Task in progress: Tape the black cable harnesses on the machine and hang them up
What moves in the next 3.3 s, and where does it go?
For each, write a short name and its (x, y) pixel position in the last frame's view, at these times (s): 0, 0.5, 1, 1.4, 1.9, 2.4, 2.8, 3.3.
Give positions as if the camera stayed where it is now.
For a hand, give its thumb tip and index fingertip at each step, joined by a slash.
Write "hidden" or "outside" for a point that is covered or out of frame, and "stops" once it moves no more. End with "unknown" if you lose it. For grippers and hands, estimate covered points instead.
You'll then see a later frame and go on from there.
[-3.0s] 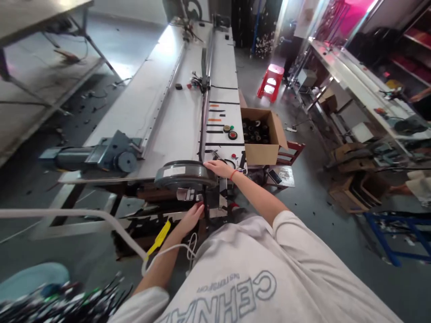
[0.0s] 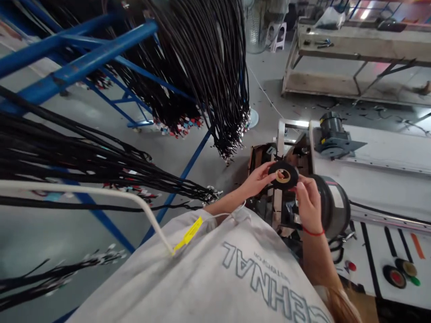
black tape roll: (283, 175) (264, 153) (301, 172) (306, 174) (307, 190) (300, 199) (298, 203) (298, 204)
left hand: (277, 175)/(279, 164) (259, 152)/(264, 144) (293, 168)/(302, 163) (299, 171)/(310, 173) (297, 197)/(312, 176) (293, 196)/(309, 197) (290, 200)/(308, 200) (292, 205)/(308, 200)

